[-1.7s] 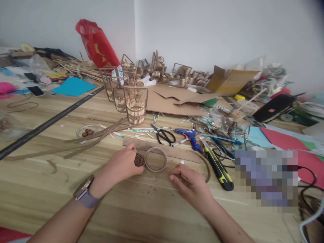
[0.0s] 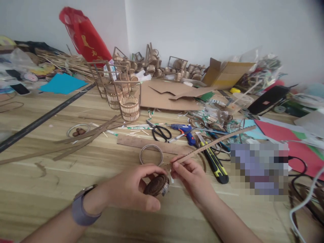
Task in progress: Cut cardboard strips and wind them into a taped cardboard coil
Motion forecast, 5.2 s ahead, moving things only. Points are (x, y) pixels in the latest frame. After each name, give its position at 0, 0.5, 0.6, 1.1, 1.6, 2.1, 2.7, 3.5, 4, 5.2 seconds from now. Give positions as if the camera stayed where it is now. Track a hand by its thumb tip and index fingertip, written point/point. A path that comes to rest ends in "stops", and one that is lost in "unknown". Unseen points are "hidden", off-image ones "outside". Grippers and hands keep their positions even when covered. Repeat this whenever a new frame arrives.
brown cardboard coil: (156, 186) (156, 174) (156, 175) (156, 176) (156, 176) (157, 174) (160, 181) (157, 169) (159, 180) (158, 193)
long corrugated cardboard strip: (213, 144) (223, 144) (216, 145) (220, 144) (237, 147) (174, 132) (181, 137) (188, 144) (179, 139) (175, 146)
left hand: (161, 211)/(168, 178) (163, 191)/(165, 160) (163, 191)/(165, 160) (164, 193)/(166, 161) (168, 185)/(165, 160) (158, 179)/(162, 155) (158, 182)/(165, 169) (163, 183)/(160, 149) (157, 188)/(168, 161) (161, 213)/(174, 174)
right hand: (173, 163)/(171, 162) (172, 171)/(173, 172) (170, 172)/(171, 173) (168, 175)/(170, 175) (167, 176)/(168, 174) (164, 173)/(166, 183) (162, 174)/(170, 187) (165, 169)/(167, 182) (167, 175)/(173, 186) (169, 183)/(174, 189)

